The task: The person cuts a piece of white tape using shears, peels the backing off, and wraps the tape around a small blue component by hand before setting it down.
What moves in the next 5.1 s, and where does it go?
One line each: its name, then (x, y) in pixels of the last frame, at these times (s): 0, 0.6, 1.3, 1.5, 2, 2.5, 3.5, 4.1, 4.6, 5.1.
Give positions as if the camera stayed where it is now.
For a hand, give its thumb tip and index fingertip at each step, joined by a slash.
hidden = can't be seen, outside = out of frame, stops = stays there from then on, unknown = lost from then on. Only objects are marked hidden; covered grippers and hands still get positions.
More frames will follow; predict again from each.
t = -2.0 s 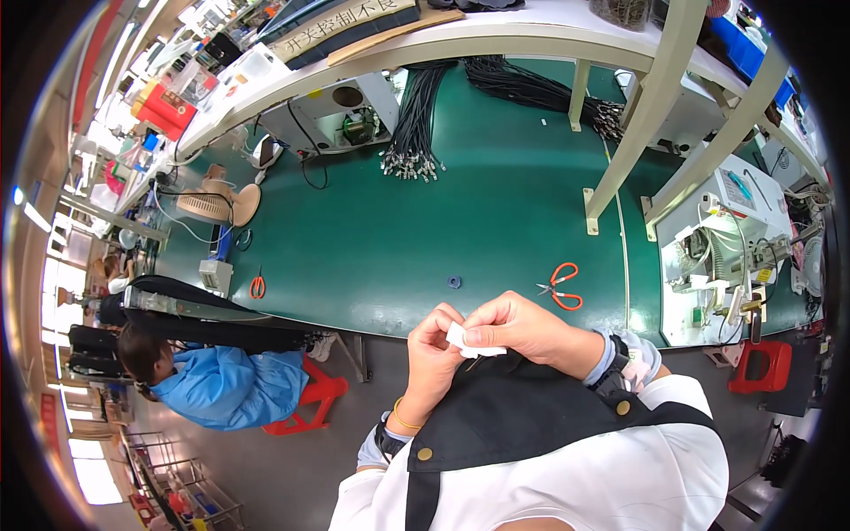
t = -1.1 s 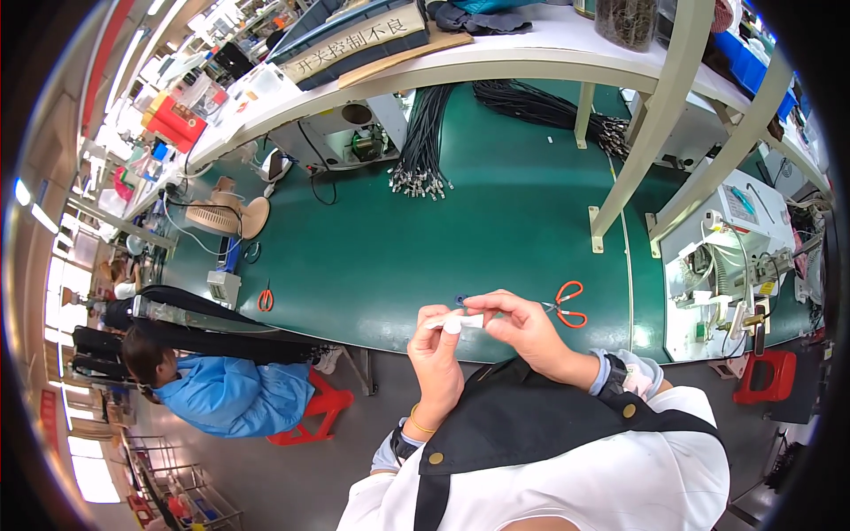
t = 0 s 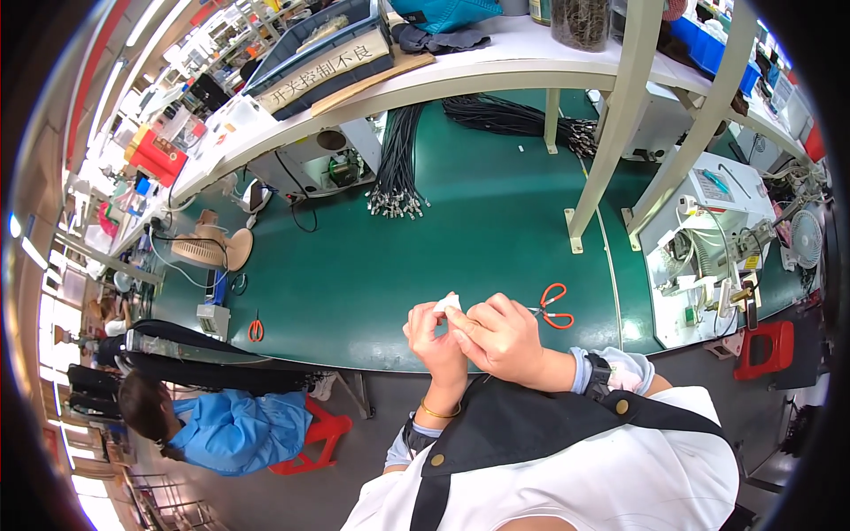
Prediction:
small white tape roll with blue core: (448, 313) (448, 313) (448, 313) (448, 313) (448, 313) (448, 313) hidden (476, 341) (481, 338) (500, 349)
strip of white tape: (448, 304) (467, 325) (471, 330) (478, 335) (479, 336) (463, 323) (458, 346) (461, 342) (467, 338) (492, 336)
left hand: (451, 307)/(451, 302) (474, 324)/(473, 319) (475, 327)/(482, 325) (481, 328)/(485, 327) (476, 334)/(468, 327) (460, 326)/(441, 315) (458, 341)/(467, 331) (460, 334)/(472, 328) (478, 333)/(481, 323) (502, 343)/(505, 336)
right hand: (461, 329)/(454, 311) (470, 316)/(470, 309) (510, 296)/(485, 292) (476, 328)/(457, 326) (526, 313)/(523, 308) (565, 311)/(558, 312) (476, 344)/(474, 338) (473, 326)/(479, 323) (480, 316)/(486, 312) (494, 314)/(504, 310)

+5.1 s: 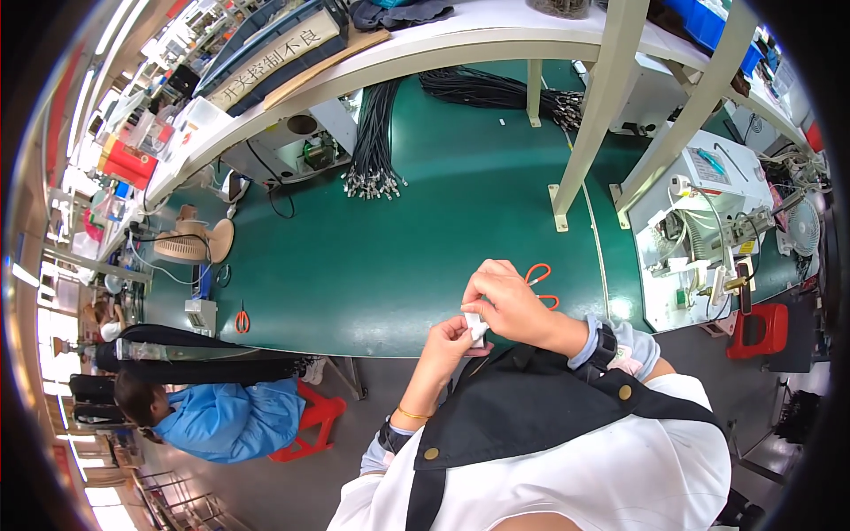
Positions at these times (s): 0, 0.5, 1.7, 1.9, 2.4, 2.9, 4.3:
orange-handled shears: (541, 287) (541, 287) (541, 287) (541, 287) (534, 297) (509, 318) (528, 319)
small white tape roll with blue core: (477, 337) (489, 328) (513, 339) (515, 340) (484, 338) (477, 338) (509, 311)
strip of white tape: (468, 324) (493, 321) (511, 336) (510, 338) (477, 337) (479, 340) (490, 339)
strip of white tape: (473, 320) (485, 303) (502, 305) (499, 307) (465, 306) (465, 306) (493, 297)
left hand: (480, 331)/(482, 323) (488, 321)/(494, 318) (515, 332)/(512, 310) (516, 335)/(509, 298) (482, 332)/(468, 292) (470, 342)/(467, 293) (498, 335)/(498, 283)
right hand: (467, 303)/(477, 299) (483, 283)/(491, 280) (498, 274)/(503, 270) (493, 277)/(497, 276) (543, 295)/(543, 284) (510, 322)/(505, 309) (522, 331)/(524, 324)

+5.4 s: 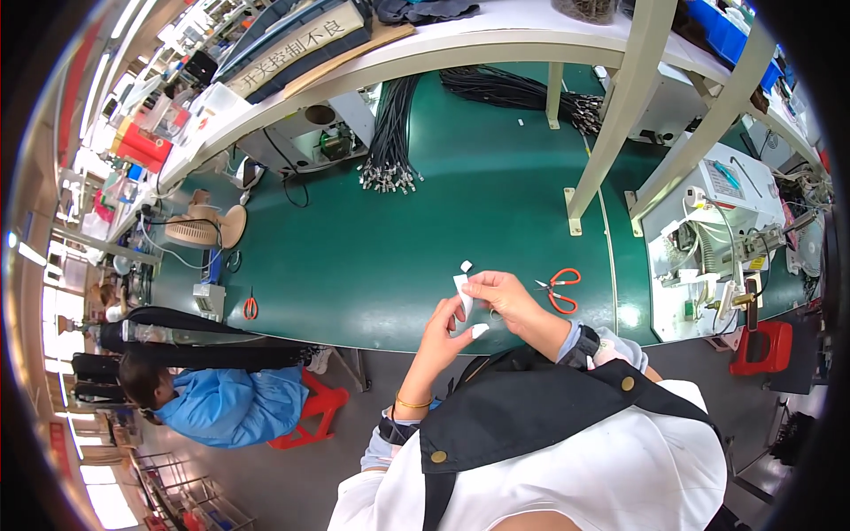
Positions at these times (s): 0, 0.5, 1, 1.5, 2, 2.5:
strip of white tape: (479, 329) (436, 311) (445, 311) hidden hidden hidden
strip of white tape: (464, 293) (459, 320) (448, 312) (456, 311) (459, 329) (459, 327)
left hand: (476, 330)/(470, 300) (441, 310)/(436, 309) (450, 308)/(442, 309) (459, 318)/(426, 309) stops
right hand: (466, 282)/(462, 286) (454, 319)/(460, 319) (449, 319)/(458, 318) (468, 313)/(477, 318) (461, 338)/(459, 326) (471, 348)/(467, 338)

